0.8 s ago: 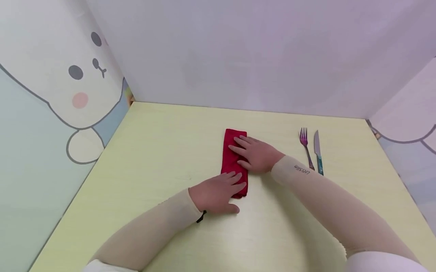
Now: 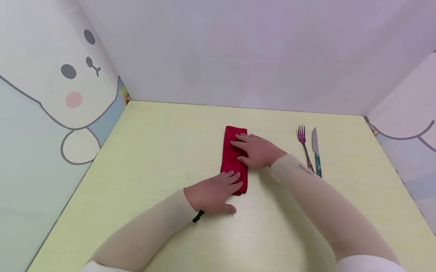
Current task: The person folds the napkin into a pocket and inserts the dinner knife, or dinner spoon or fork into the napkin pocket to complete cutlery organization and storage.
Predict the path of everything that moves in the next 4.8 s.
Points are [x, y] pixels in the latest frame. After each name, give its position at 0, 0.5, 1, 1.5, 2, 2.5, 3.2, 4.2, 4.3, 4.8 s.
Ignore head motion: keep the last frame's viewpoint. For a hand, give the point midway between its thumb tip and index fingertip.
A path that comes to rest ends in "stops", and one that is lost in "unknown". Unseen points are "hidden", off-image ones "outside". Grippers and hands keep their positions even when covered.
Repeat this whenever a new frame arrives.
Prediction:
purple metal fork: [306, 150] [306, 150] [306, 150] [306, 150] [301, 151] [299, 148] [278, 144] [234, 139] [233, 138] [231, 136]
right hand: [236, 152] [252, 151] [295, 143] [314, 143] [305, 152] [298, 148] [280, 139] [236, 134] [234, 133] [232, 131]

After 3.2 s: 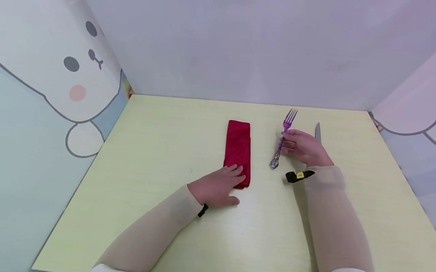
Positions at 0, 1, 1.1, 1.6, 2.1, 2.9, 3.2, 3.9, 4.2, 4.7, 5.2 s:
purple metal fork: [282, 140] [238, 134] [236, 133] [235, 131] [235, 128] [234, 141] [233, 142] [232, 143] [233, 145] [233, 148] [231, 150]
right hand: [283, 135] [239, 129] [237, 128] [236, 126] [236, 123] [233, 139] [233, 138] [230, 139] [231, 142] [231, 145] [229, 148]

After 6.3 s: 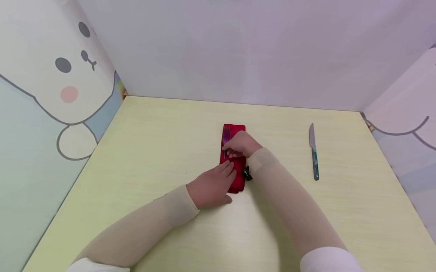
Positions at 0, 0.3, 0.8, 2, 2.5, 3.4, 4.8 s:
teal-handled dinner knife: [314, 150] [314, 150] [314, 150] [314, 151] [314, 150] [309, 144] [248, 123]
right hand: [224, 150] [224, 151] [237, 144] [317, 149] [318, 153] [309, 140] [250, 115]

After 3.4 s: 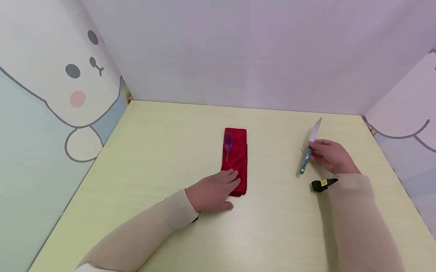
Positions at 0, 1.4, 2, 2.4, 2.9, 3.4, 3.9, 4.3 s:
teal-handled dinner knife: [310, 147] [249, 127] [245, 124] [241, 132] [241, 135] [242, 138] [242, 139] hidden
right hand: [310, 144] [251, 119] [247, 117] [243, 127] [242, 132] stops

